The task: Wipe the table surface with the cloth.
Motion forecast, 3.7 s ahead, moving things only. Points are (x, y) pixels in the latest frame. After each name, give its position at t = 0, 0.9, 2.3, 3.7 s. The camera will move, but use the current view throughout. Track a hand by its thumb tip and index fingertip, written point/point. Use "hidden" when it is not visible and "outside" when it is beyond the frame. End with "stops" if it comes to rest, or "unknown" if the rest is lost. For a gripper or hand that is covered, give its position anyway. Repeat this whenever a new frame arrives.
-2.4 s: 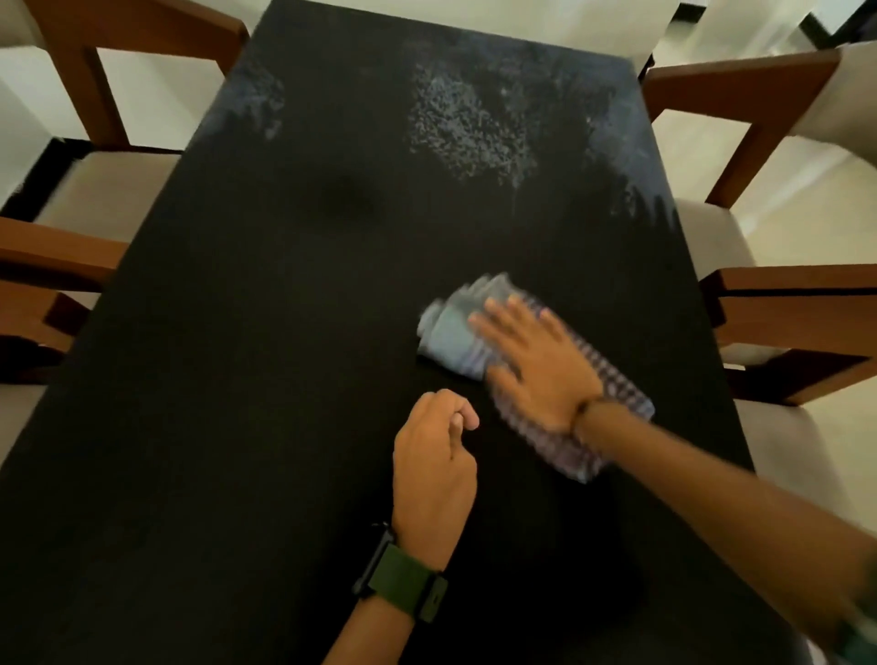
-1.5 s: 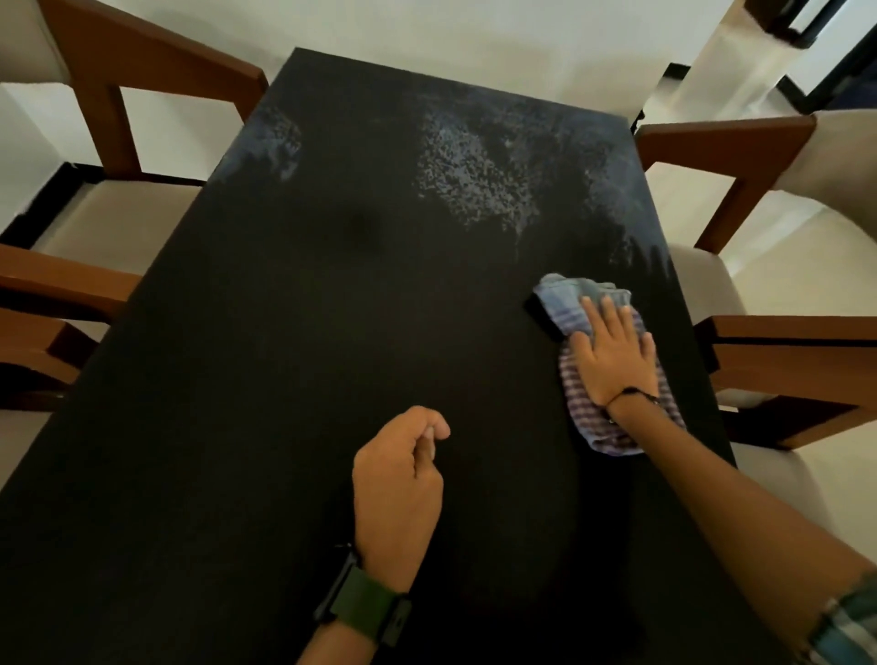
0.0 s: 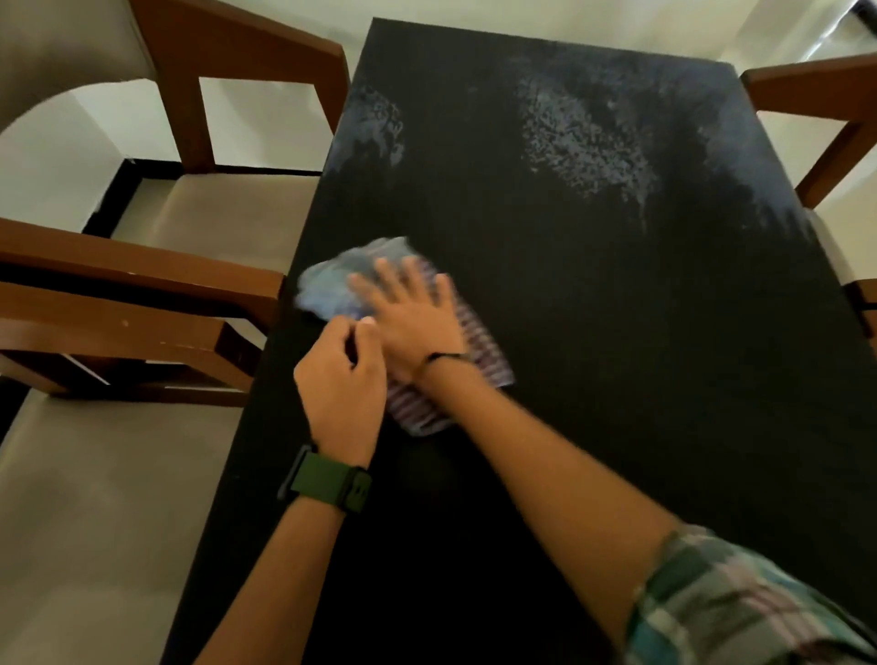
blue and purple checkered cloth: (400, 329) (387, 420) (434, 577) (379, 600)
left hand: (361, 317)/(368, 348) (348, 355)/(359, 373) (398, 423)/(403, 442) (204, 578)/(250, 570)
right hand: (365, 318)/(357, 273) (337, 429)/(337, 352) (360, 561)/(349, 488) (314, 603)/(272, 545)

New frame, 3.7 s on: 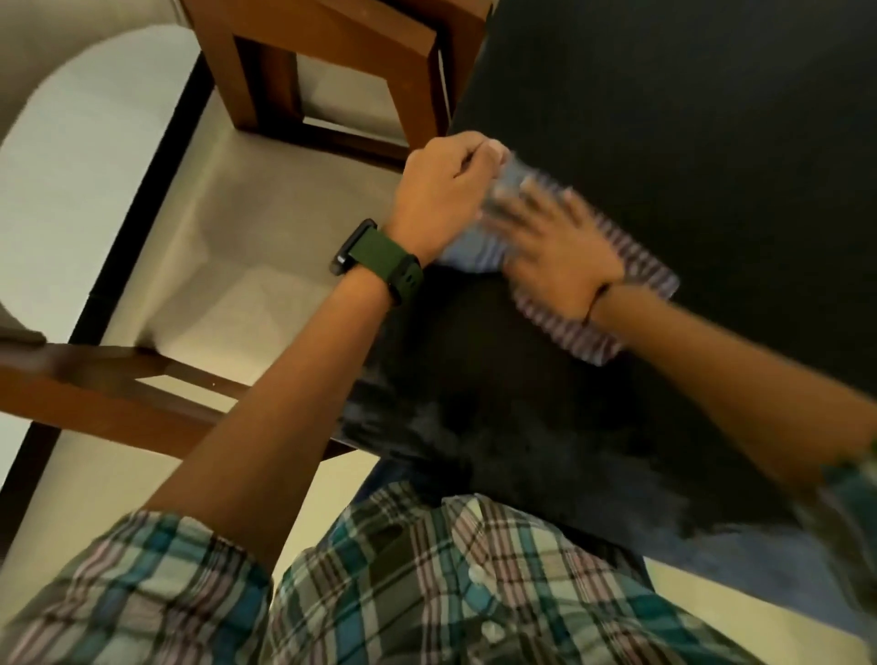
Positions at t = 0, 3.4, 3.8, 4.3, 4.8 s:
blue and purple checkered cloth: (555, 258) (698, 532) outside outside outside
left hand: (493, 141)/(509, 162) (821, 455)/(800, 426) outside outside outside
right hand: (505, 250)/(480, 202) (662, 506)/(666, 443) outside outside outside

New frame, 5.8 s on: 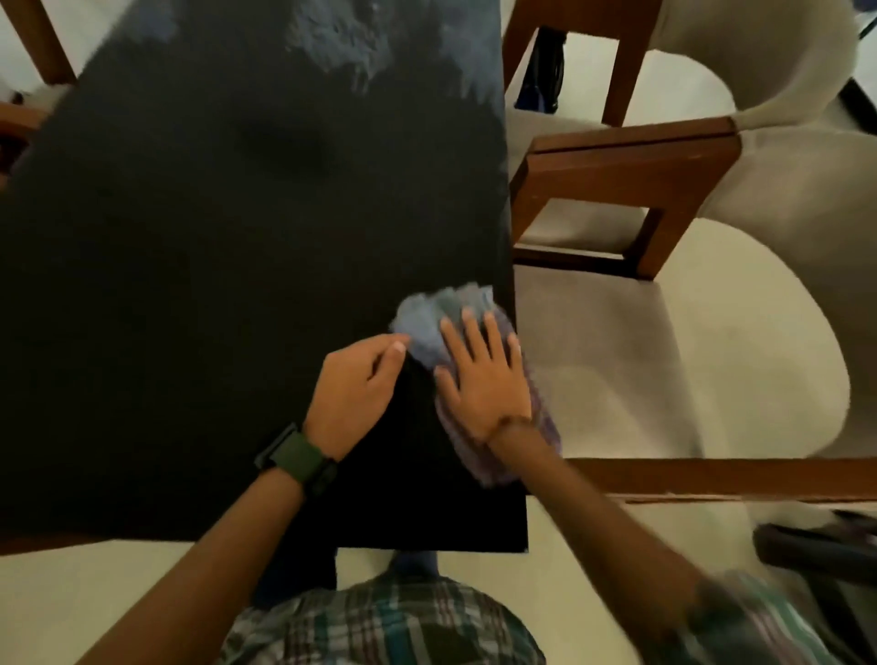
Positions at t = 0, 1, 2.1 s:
blue and purple checkered cloth: (477, 377) (417, 277) (181, 207)
left hand: (399, 337)/(411, 326) (370, 232)/(384, 229) (115, 138)/(111, 140)
right hand: (438, 368)/(446, 321) (383, 270)/(388, 233) (143, 211)/(130, 162)

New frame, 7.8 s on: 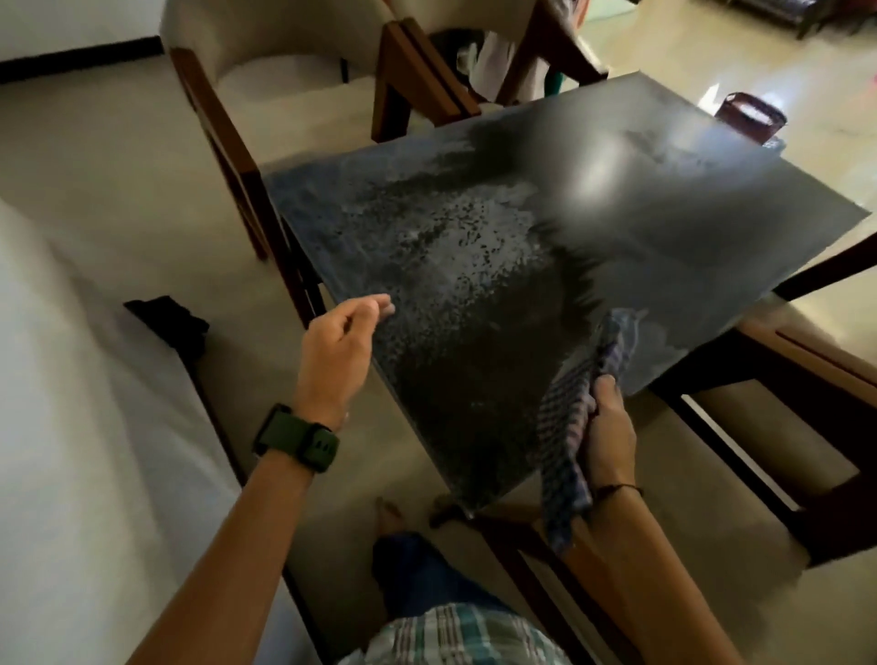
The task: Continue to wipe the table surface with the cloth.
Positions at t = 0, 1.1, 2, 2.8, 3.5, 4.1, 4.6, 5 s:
blue and purple checkered cloth: (578, 418) (473, 412) (506, 453) (568, 438) (627, 370) (590, 373) (574, 346) (678, 317)
left hand: (371, 301)/(392, 298) (474, 272)/(485, 287) (543, 333)/(553, 348) (565, 328)/(576, 337) (598, 313)/(610, 322) (632, 282)/(641, 292) (610, 263)/(622, 272) (599, 260)/(610, 269)
right hand: (601, 374)/(572, 366) (465, 388)/(503, 385) (508, 428)/(542, 427) (555, 406)/(586, 396) (621, 354)/(643, 347) (568, 343)/(599, 330) (551, 323)/(581, 307) (669, 295)/(694, 286)

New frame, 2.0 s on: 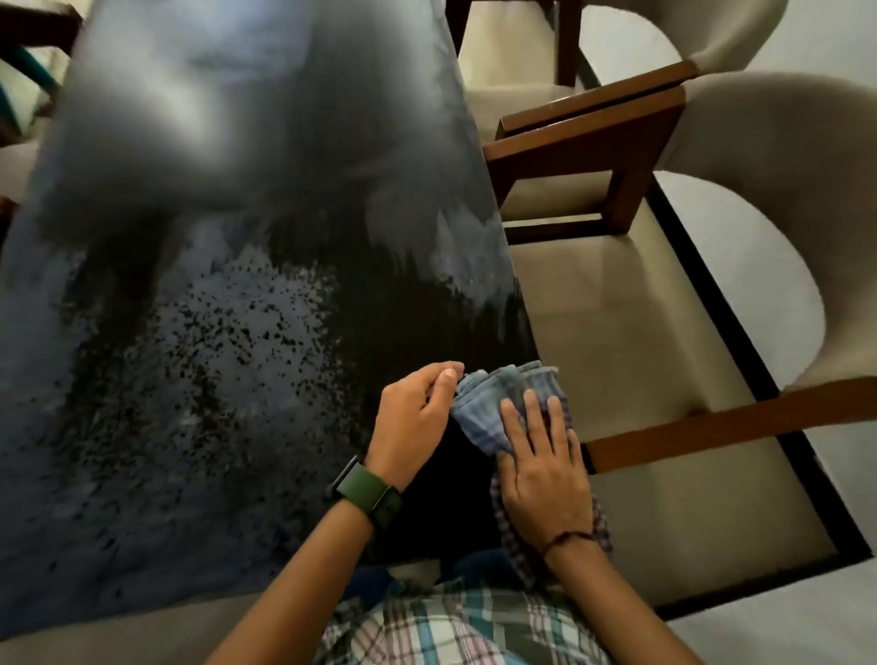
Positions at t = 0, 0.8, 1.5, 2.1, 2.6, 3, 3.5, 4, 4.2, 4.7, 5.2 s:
blue and purple checkered cloth: (528, 459) (532, 383) (488, 281) (480, 320) (444, 317) (454, 196) (417, 323) (393, 311) (416, 384) (344, 261) (324, 257)
left hand: (449, 365)/(464, 359) (453, 336)/(462, 326) (446, 285)/(457, 277) (431, 227)/(442, 224) (396, 232)/(409, 226) (385, 239)/(398, 234) (352, 263)/(367, 261) (339, 267)/(349, 261) (335, 276)/(344, 268) (308, 292)/(318, 285) (280, 305)/(289, 296)
right hand: (505, 444)/(512, 403) (499, 377)/(497, 338) (474, 277)/(471, 249) (436, 319)/(437, 279) (406, 323)/(403, 279) (430, 186)/(432, 158) (378, 329)/(370, 287) (359, 325)/(347, 293) (373, 390)/(361, 366) (312, 271)/(297, 237) (290, 267)/(271, 237)

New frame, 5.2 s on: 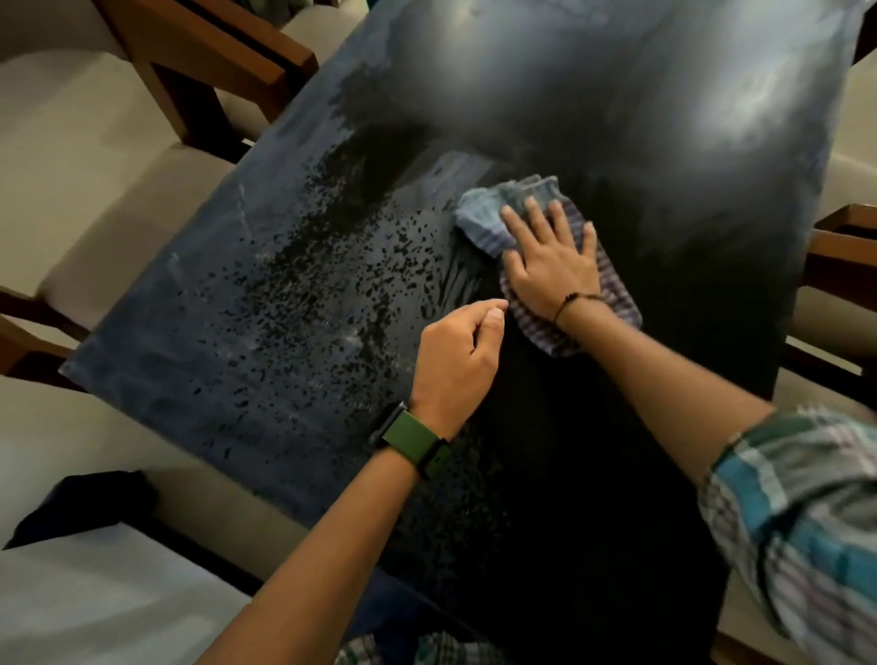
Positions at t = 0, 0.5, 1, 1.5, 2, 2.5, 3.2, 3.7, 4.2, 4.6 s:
blue and purple checkered cloth: (545, 261) (520, 399) (503, 457) (444, 367) (388, 489) (509, 585) (547, 599) (389, 535) (306, 473) (331, 488)
left hand: (497, 304)/(506, 296) (444, 306)/(459, 297) (433, 336)/(449, 326) (416, 383)/(430, 368) (386, 431)/(399, 410) (372, 450)/(384, 429) (316, 435)/(331, 414) (246, 464)/(266, 438) (151, 424)/(182, 402) (81, 402)/(112, 380)
right hand: (508, 252)/(508, 211) (459, 397)/(441, 344) (441, 456)/(430, 397) (403, 375)/(397, 325) (362, 497)/(366, 430) (455, 610)/(436, 545) (483, 632)/(469, 553) (344, 580)/(319, 519) (240, 501)/(216, 446) (283, 523)/(277, 466)

